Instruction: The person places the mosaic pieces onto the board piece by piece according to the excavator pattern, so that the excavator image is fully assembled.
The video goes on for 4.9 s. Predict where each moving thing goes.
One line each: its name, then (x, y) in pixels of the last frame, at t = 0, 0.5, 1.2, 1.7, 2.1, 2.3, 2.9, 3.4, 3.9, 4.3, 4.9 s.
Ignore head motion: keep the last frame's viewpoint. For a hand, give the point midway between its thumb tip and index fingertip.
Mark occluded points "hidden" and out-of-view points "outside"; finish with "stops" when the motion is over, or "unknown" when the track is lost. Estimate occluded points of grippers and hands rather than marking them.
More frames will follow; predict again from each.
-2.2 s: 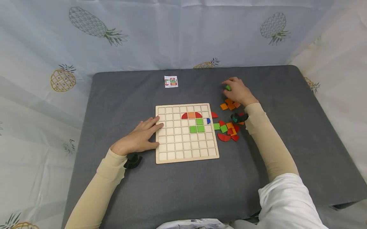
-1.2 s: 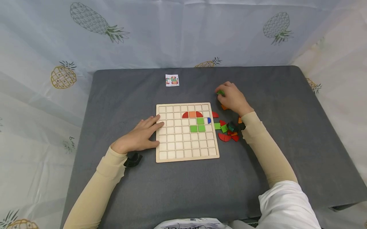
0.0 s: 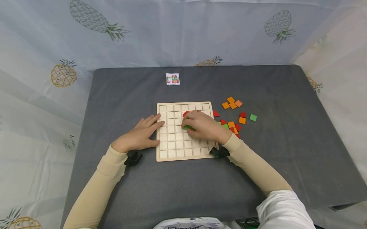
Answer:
green square tile: (218, 125) (218, 125) (218, 125) (218, 125) (218, 125) (218, 125) (218, 125) (218, 125) (218, 124) (218, 121) (210, 108)
right hand: (185, 129) (184, 131) (198, 120) (197, 128) (193, 129) (193, 128) (188, 127) (213, 116) (217, 124) (218, 123) (209, 109)

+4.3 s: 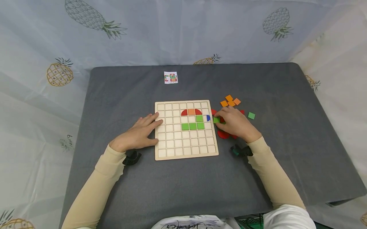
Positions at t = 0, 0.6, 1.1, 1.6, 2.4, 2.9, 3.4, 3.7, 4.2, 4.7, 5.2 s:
green square tile: (216, 120) (208, 106) (190, 107) (186, 117) (184, 120) stops
red quarter-circle tile: (214, 112) (214, 112) (214, 112) (214, 112) (214, 112) (214, 112) (214, 112) (214, 112) (214, 109) (214, 106) (197, 111)
right hand: (217, 122) (208, 108) (188, 110) (183, 118) (182, 121) (190, 111) (206, 104) (214, 102) (213, 109) (212, 107) (195, 113)

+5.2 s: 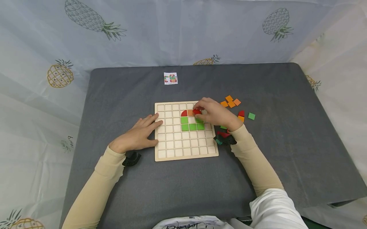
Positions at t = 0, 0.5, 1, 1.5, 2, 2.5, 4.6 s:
red quarter-circle tile: (197, 112) (192, 119) stops
right hand: (195, 114) (190, 121) (190, 123) (189, 122) (191, 119) (206, 115) (205, 118)

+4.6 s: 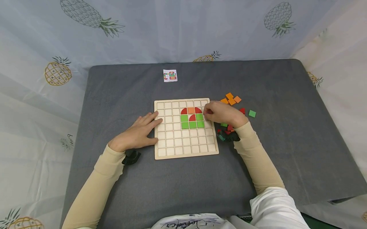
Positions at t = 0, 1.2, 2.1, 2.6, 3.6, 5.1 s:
orange square tile: (229, 96) hidden (230, 96) (229, 96) (215, 101) (202, 132)
right hand: (205, 116) (225, 94) (228, 96) (229, 94) (214, 103) (201, 133)

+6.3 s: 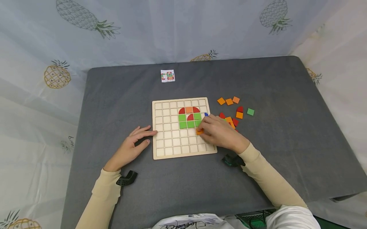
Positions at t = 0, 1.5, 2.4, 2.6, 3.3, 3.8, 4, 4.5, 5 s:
orange square tile: (221, 101) (221, 101) (220, 103) (219, 102) (203, 110) (193, 125) (193, 129) stops
right hand: (199, 134) (223, 101) (220, 104) (218, 103) (202, 113) (191, 128) (191, 131) (190, 134) (190, 134)

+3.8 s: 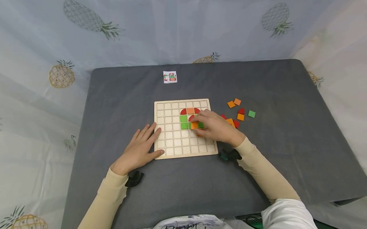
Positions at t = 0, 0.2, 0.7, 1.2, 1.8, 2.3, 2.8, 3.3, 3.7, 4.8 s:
orange square tile: (231, 104) (231, 104) (231, 104) (231, 104) (231, 104) (231, 104) (231, 104) (230, 104) (231, 104) (209, 119)
right hand: (193, 128) (193, 132) (192, 134) (191, 135) (193, 133) (212, 120) (230, 105) (232, 103) (232, 104) (210, 121)

